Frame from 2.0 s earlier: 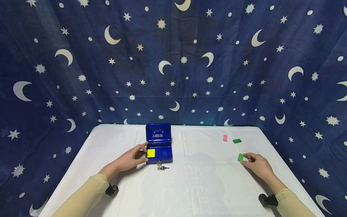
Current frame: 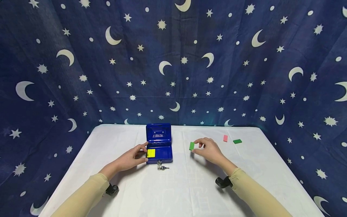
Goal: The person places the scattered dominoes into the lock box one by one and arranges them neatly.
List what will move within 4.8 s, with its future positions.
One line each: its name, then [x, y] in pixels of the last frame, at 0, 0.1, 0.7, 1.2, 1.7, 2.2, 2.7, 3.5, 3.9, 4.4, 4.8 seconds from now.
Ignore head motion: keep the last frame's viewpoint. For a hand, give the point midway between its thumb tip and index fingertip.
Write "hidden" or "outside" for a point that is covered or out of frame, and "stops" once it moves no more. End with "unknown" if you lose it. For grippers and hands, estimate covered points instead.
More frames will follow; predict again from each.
light green domino: [192, 146] [190, 146] [179, 146] [173, 147] [165, 148] [161, 149] [158, 151] stops
right hand: [194, 148] [192, 148] [181, 148] [175, 149] [168, 150] [162, 150] [161, 152] stops

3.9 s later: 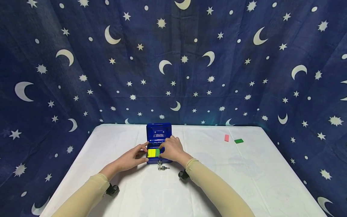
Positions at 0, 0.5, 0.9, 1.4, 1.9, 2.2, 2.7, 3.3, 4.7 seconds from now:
right hand: [160, 154] [160, 154] [160, 154] [160, 154] [159, 153] [159, 152] [163, 149] [183, 142] [235, 145]

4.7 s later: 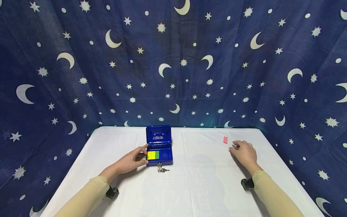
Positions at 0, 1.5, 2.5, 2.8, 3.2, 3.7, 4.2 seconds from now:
right hand: [234, 146] [242, 146] stops

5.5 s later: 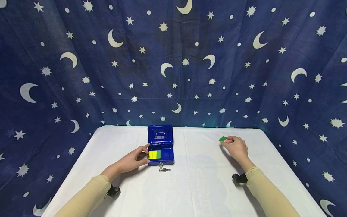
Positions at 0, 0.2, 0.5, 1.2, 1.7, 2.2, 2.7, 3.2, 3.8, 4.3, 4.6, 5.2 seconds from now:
dark green domino: [222, 139] [219, 139] [213, 139] [200, 141] [195, 142] [189, 144] [184, 145] [179, 147] [174, 149] [171, 150] [169, 150] [166, 151]
right hand: [227, 140] [223, 140] [217, 140] [203, 143] [197, 144] [192, 146] [187, 147] [182, 148] [176, 150] [173, 152] [171, 152] [168, 153]

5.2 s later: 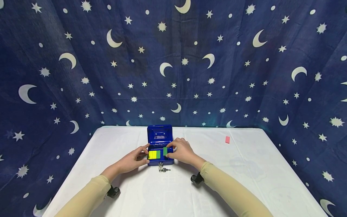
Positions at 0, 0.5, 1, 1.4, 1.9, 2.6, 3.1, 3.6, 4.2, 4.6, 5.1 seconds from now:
right hand: [167, 153] [165, 154] [165, 155] [166, 155] [165, 155] [165, 155] [165, 155] [165, 156] [164, 154] [165, 149] [175, 142]

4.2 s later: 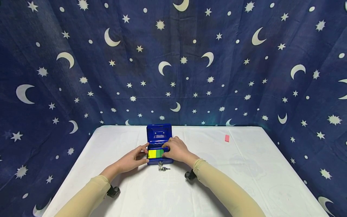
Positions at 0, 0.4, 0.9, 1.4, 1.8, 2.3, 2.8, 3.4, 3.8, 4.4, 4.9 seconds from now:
right hand: [163, 153] [165, 148] [174, 141] [184, 138] [195, 139] [210, 140] [223, 140] [230, 141] stops

